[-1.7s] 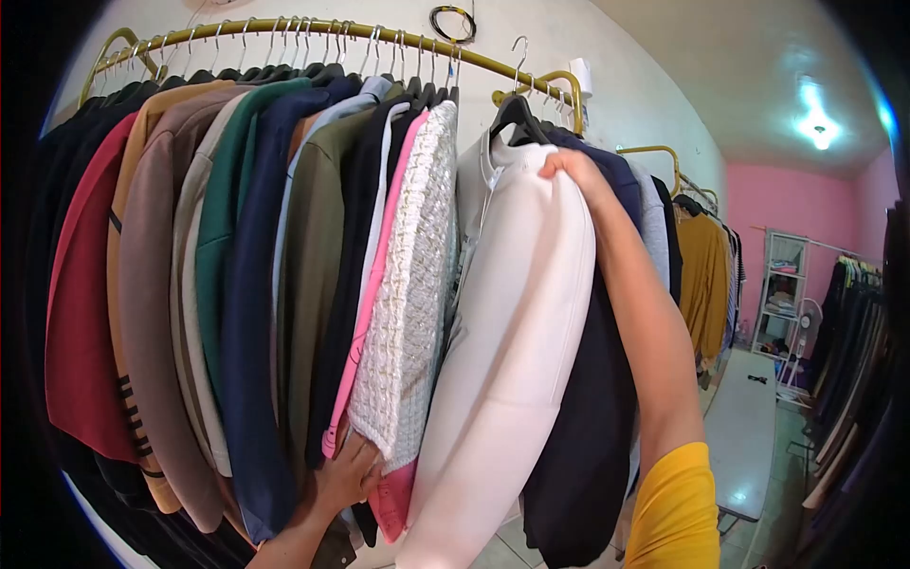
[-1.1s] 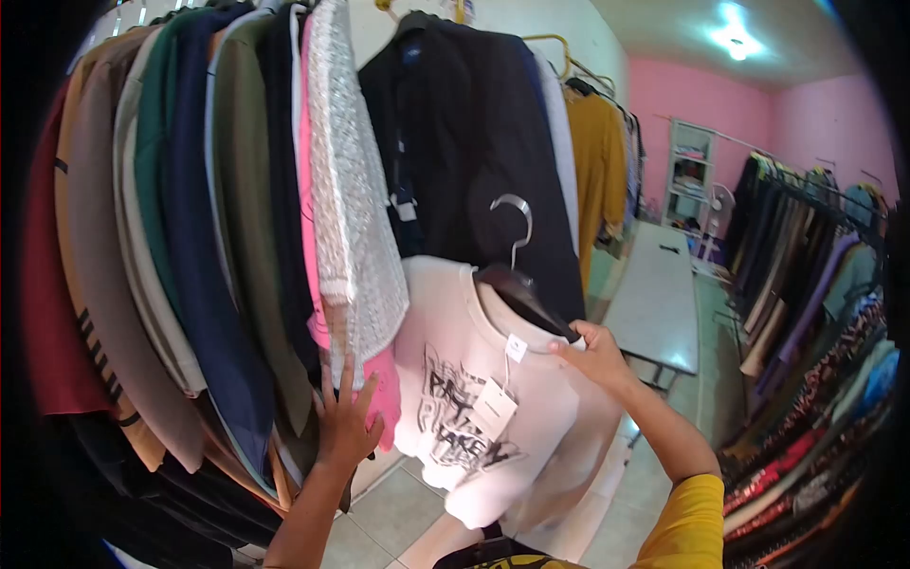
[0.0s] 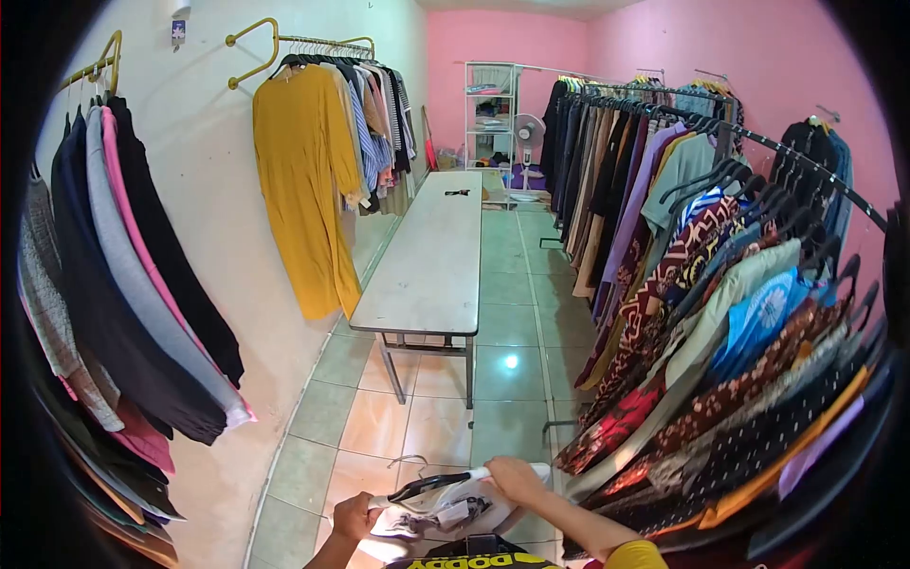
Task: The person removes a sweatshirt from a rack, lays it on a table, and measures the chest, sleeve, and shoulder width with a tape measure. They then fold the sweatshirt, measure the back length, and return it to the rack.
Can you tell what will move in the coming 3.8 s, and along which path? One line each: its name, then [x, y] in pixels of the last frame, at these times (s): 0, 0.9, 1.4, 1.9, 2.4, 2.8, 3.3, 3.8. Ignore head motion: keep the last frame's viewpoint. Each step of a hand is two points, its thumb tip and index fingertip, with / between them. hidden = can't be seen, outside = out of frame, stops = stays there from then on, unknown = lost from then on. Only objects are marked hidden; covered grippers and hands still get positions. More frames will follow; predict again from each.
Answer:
white printed sweatshirt on black hanger: [452, 509] [529, 304] [535, 258] [531, 225] [514, 202] [498, 196] [469, 188] [442, 206]
left hand: [386, 508]/[371, 501] [477, 334]/[471, 333] [489, 287]/[483, 288] [481, 268]/[480, 267] [475, 235]/[473, 237] [479, 243]/[474, 243] [470, 230]/[466, 231] [427, 230]/[426, 231]
right hand: [480, 482]/[490, 470] [589, 258]/[604, 264] [581, 221]/[590, 222] [562, 190]/[569, 190] [540, 171]/[547, 172] [511, 163]/[514, 163] [460, 161]/[462, 159] [408, 192]/[409, 190]

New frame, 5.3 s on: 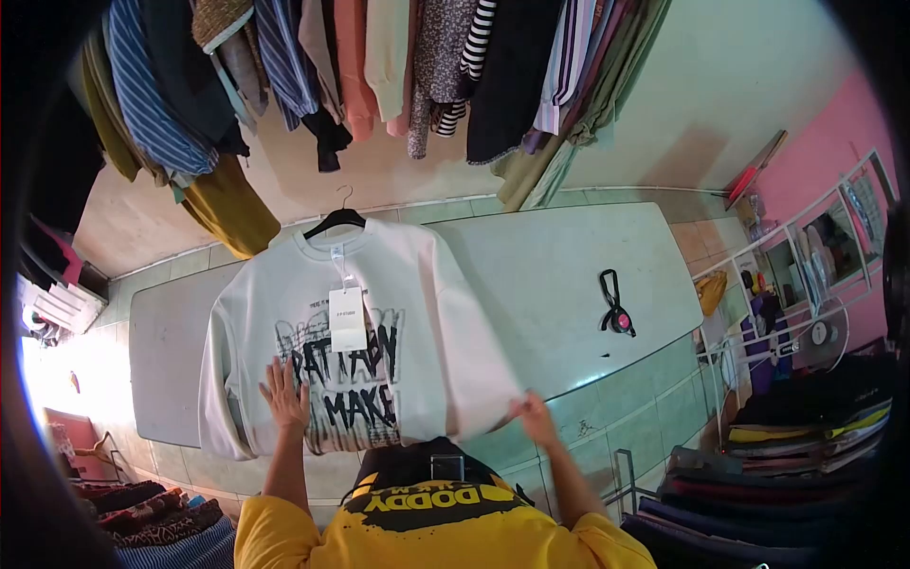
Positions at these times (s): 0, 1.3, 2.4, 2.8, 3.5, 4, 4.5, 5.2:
white printed sweatshirt on black hanger: [348, 346] [356, 348] [360, 342] [354, 338] [377, 333] [351, 339] [360, 330] [361, 331]
left hand: [304, 384]/[287, 360] [255, 442]/[249, 440] [243, 426]/[241, 432] [231, 427]/[213, 420] [154, 381]/[154, 371] [290, 376]/[270, 346] stops
right hand: [514, 401]/[515, 403] [485, 413]/[494, 410] [525, 370]/[527, 369] [441, 361]/[456, 332] [424, 371]/[441, 341] [466, 343]/[469, 332] [505, 291]/[516, 271] [493, 259]/[501, 240]

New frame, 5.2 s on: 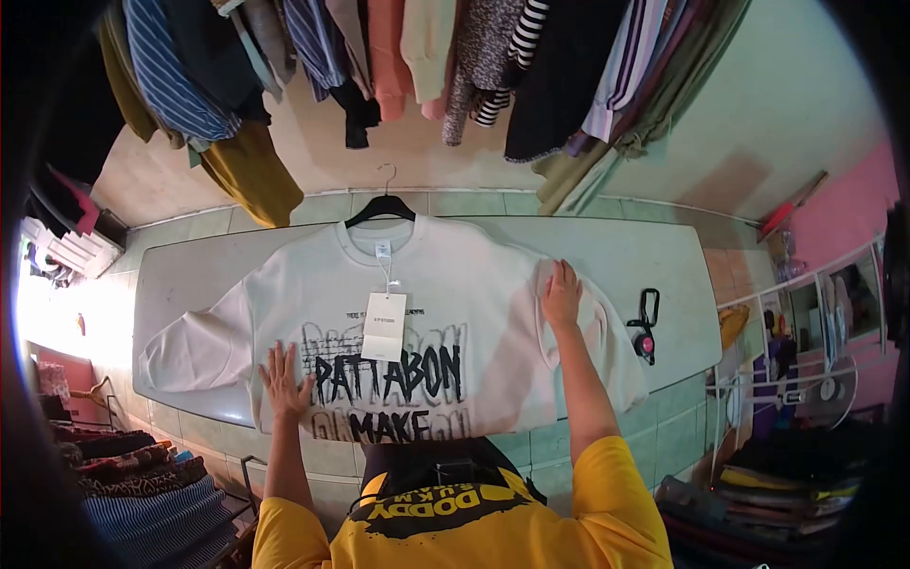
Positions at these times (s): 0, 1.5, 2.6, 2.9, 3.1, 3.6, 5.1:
black and pink tape measure with strap: [644, 346] [644, 346] [644, 346] [643, 337] [645, 336] [767, 371] [472, 389]
left hand: [310, 378]/[290, 345] [226, 298]/[222, 293] [317, 385]/[295, 361] [320, 385]/[297, 362] unknown
right hand: [545, 280]/[557, 261] [478, 351]/[496, 325] [611, 378]/[626, 369] [636, 339]/[651, 332] [638, 333]/[651, 329] [783, 382]/[786, 354] [463, 393]/[465, 388]

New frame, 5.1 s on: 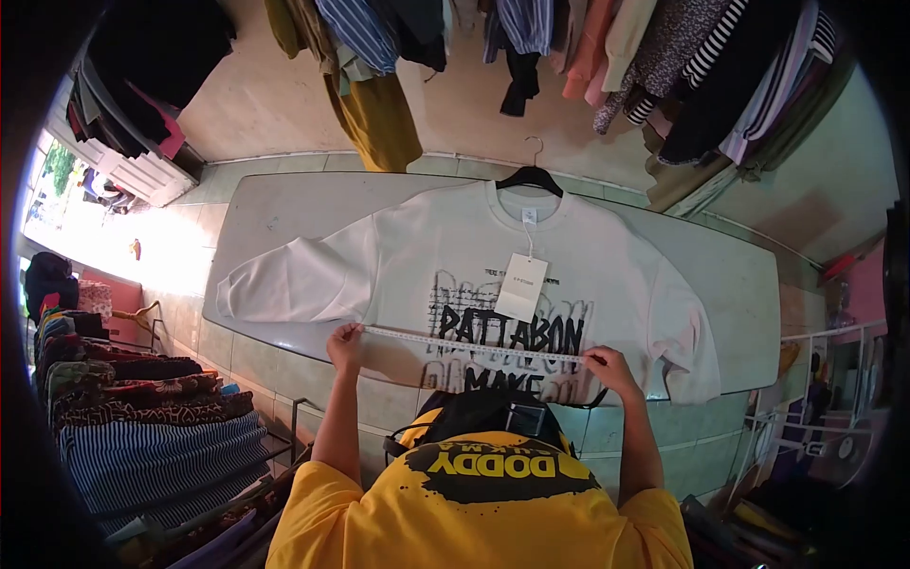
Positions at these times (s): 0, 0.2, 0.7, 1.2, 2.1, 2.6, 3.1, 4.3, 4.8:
black and pink tape measure with strap: [591, 358] [591, 361] [666, 367] [668, 370] [667, 371] [668, 372] [662, 372] [600, 238] [676, 257]
left hand: [357, 327]/[355, 327] [358, 323]/[353, 322] [359, 321]/[353, 318] [358, 322]/[350, 317] [358, 321]/[352, 317] [357, 320]/[351, 316] [363, 331]/[356, 328] [374, 221]/[367, 221] [370, 218]/[364, 219]
right hand: [584, 360]/[585, 357] [580, 362]/[583, 357] [655, 366]/[658, 361] [657, 368]/[658, 364] [656, 368]/[660, 364] [655, 370]/[661, 364] [646, 382]/[658, 365] [589, 243]/[590, 239] [663, 265]/[665, 264]

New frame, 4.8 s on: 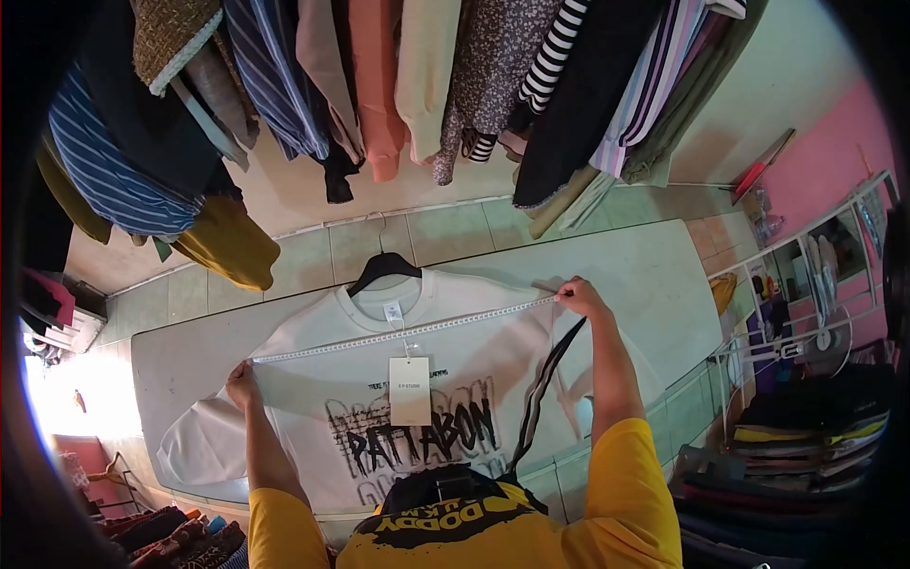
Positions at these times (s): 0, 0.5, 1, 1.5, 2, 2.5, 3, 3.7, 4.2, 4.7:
white printed sweatshirt on black hanger: [405, 398] [405, 398] [405, 398] [405, 398] [405, 398] [420, 390] [449, 405] [396, 417] [389, 412] [389, 412]
black and pink tape measure with strap: [566, 294] [567, 295] [564, 292] [461, 405] [701, 474] [652, 405] [708, 328] [678, 333] [494, 357] [509, 299]
left hand: [247, 360]/[243, 361] [248, 361]/[244, 362] [249, 362]/[247, 362] [391, 411]/[378, 386] [391, 401]/[369, 377] [478, 337]/[458, 330] unknown
right hand: [556, 299]/[559, 296] [558, 299]/[560, 296] [552, 302]/[556, 288] [450, 414]/[446, 395] [699, 459]/[702, 459] [641, 398]/[645, 389] [699, 327]/[703, 325] [664, 328]/[668, 333] [482, 367]/[492, 351] [496, 306]/[499, 300]

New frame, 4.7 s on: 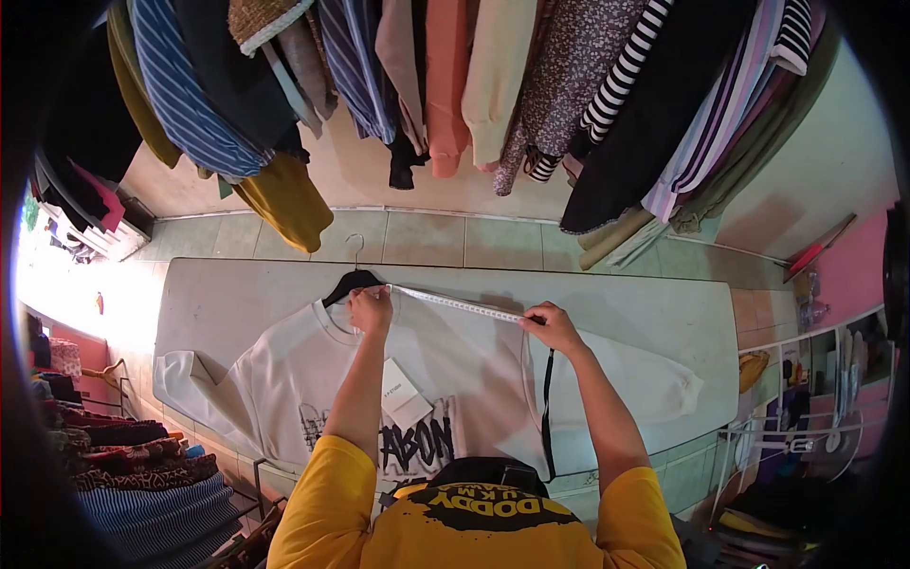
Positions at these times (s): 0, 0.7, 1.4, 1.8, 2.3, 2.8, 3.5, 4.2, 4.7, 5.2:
black and pink tape measure with strap: [535, 320] [545, 313] [597, 375] [655, 444] [548, 419] [560, 440] [553, 458] [569, 455] [574, 422] [632, 377]
left hand: [384, 290]/[381, 289] [387, 292]/[384, 289] [509, 356]/[510, 339] [510, 380]/[513, 356] [529, 377]/[529, 375] [524, 319]/[522, 316] [521, 317]/[519, 314] [516, 373]/[519, 364] [564, 418]/[565, 417] [520, 331]/[508, 325]
right hand: [520, 323]/[524, 318] [532, 315]/[538, 312] [580, 378]/[584, 376] [647, 448]/[659, 424] [547, 424]/[554, 408] [559, 440]/[564, 425] [547, 461]/[553, 442] [560, 456]/[573, 433] [568, 424]/[572, 411] [624, 374]/[624, 372]

